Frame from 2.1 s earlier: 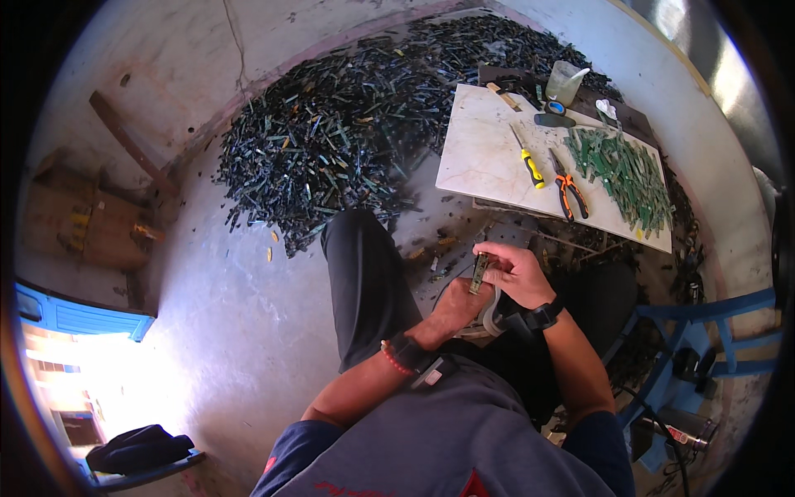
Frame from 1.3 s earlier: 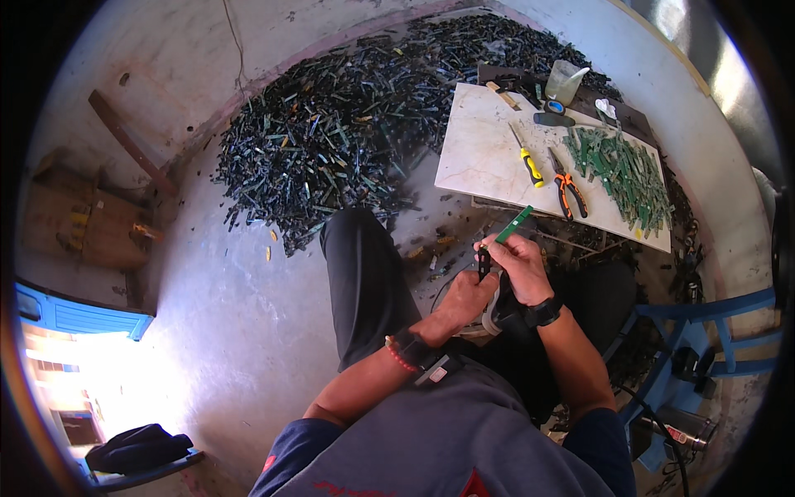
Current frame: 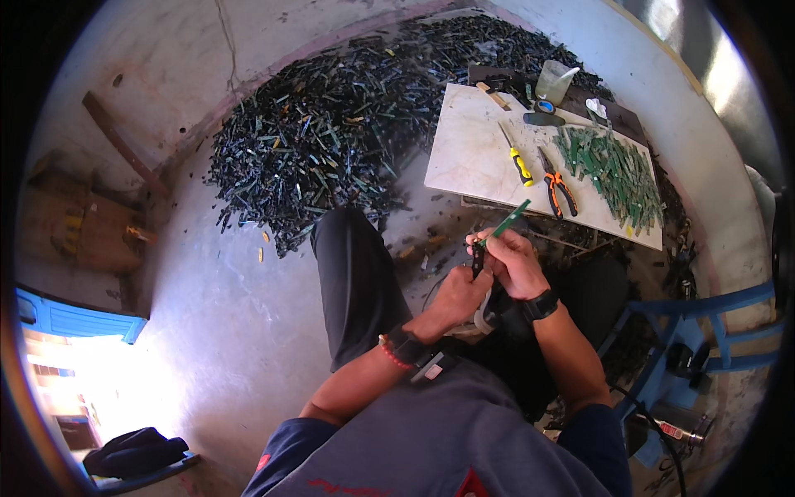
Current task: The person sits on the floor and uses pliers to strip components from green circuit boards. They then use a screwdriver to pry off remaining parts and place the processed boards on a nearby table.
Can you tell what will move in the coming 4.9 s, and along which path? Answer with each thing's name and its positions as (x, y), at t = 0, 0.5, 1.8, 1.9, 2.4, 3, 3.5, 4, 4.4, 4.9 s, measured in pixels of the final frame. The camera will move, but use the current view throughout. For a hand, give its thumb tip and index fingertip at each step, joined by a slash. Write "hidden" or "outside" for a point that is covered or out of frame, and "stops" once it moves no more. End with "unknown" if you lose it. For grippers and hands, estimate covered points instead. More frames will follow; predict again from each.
green circuit board strip: (508, 221) (487, 253) (489, 237) (490, 237) (494, 239) (499, 241) (537, 218) (662, 292) (556, 239) (494, 239)
black plastic casing strip: (478, 258) (466, 268) (468, 267) (462, 267) (459, 274) (467, 265) hidden hidden hidden hidden
left hand: (487, 272)/(482, 288) (475, 282)/(474, 289) (477, 282)/(470, 302) (474, 284)/(466, 303) (474, 297)/(462, 300) (474, 286)/(472, 306) (433, 272)/(429, 302) (424, 275)/(418, 296) stops
right hand: (492, 240)/(480, 235) (484, 252)/(466, 247) (479, 255)/(476, 249) (476, 265)/(473, 257) (473, 273)/(471, 267) (493, 254)/(479, 255) (518, 232)/(519, 222) (656, 290)/(643, 286) (554, 249)/(540, 253) (495, 254)/(485, 259)

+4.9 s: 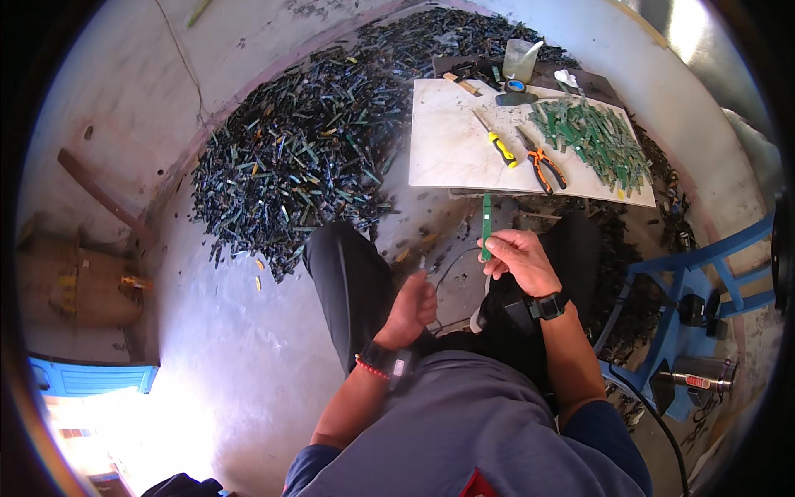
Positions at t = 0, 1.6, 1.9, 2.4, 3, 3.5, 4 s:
green circuit board strip: (487, 226) (462, 267) (462, 266) (467, 264) stops
left hand: (423, 272)/(424, 298) (430, 263)/(435, 297) (432, 264)/(436, 297) (444, 272)/(449, 301) (448, 275)/(453, 304) (449, 277)/(454, 306) (452, 281)/(455, 310)
right hand: (491, 241)/(482, 248) (486, 259)/(474, 254) (481, 260)/(475, 252) stops

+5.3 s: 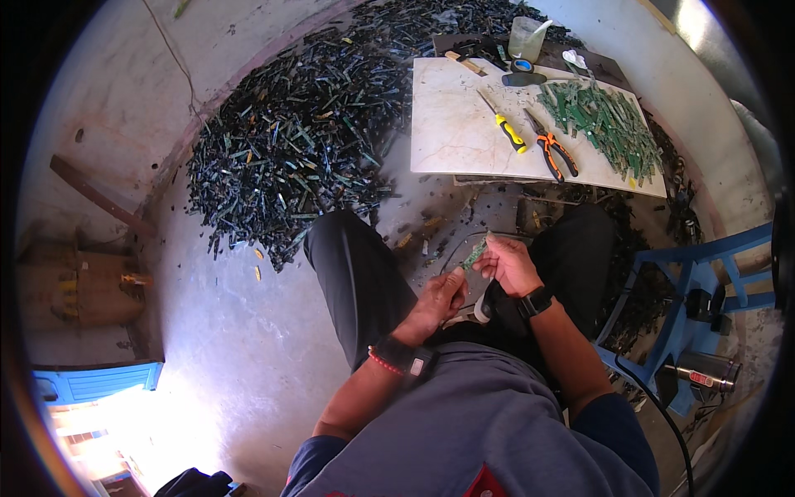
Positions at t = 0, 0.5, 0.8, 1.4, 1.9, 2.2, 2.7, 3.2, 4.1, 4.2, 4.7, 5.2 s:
green circuit board strip: (475, 255) (478, 255) (474, 250) (480, 257) (477, 252) (476, 256) (475, 252) (490, 204) (458, 162) stops
pale green toothbrush: (538, 31) (538, 31) (538, 31) (538, 31) (538, 31) (538, 31) (538, 31) (538, 31) (541, 29) (541, 30) (546, 36) (554, 36)
left hand: (460, 270)/(463, 295) (466, 273)/(467, 298) (459, 269)/(460, 293) (469, 278)/(467, 303) (462, 272)/(462, 297) (464, 275)/(463, 299) (461, 273)/(462, 297) (477, 227)/(477, 257) (447, 181)/(454, 206) stops
right hand: (491, 237)/(482, 247) (492, 237)/(485, 243) (494, 234)/(478, 235) (496, 233)/(483, 242) (497, 231)/(484, 243) (494, 233)/(485, 245) (492, 231)/(482, 245) (568, 126)/(563, 120) (540, 21)/(545, 26) (543, 23)/(547, 33) (584, 48)/(579, 58) (577, 65)/(568, 73)

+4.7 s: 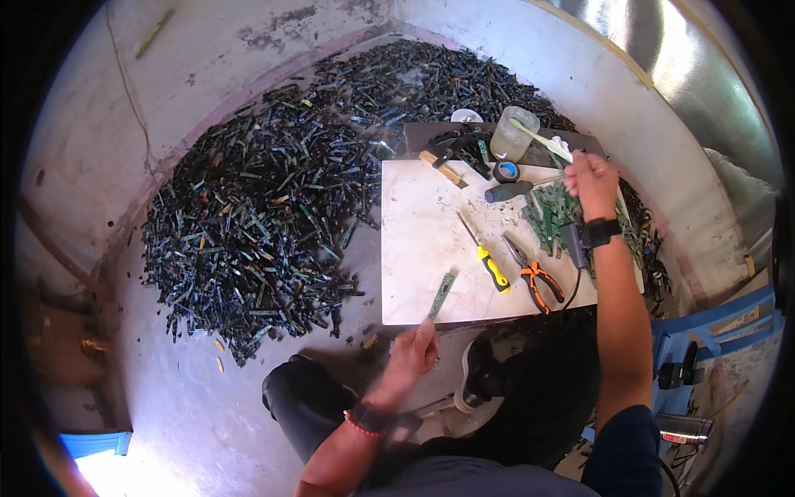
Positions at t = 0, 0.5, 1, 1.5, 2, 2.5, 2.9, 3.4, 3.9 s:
pale green toothbrush: (542, 140) (551, 140) (540, 148) (520, 175) (460, 317) (471, 296) (459, 314) (459, 311) (472, 298)
left hand: (431, 323)/(434, 350) (426, 322)/(431, 349) (428, 320)/(431, 346) (427, 316)/(433, 344) (421, 318)/(427, 347) (418, 319)/(422, 348) (416, 319)/(420, 347) stops
right hand: (580, 151)/(572, 162) (570, 172)/(558, 179) (564, 172)/(553, 181) (549, 217)/(540, 219) (497, 340)/(495, 342) (499, 327)/(499, 330) (499, 330)/(497, 332) (498, 331)/(494, 336) (508, 322)/(502, 326)

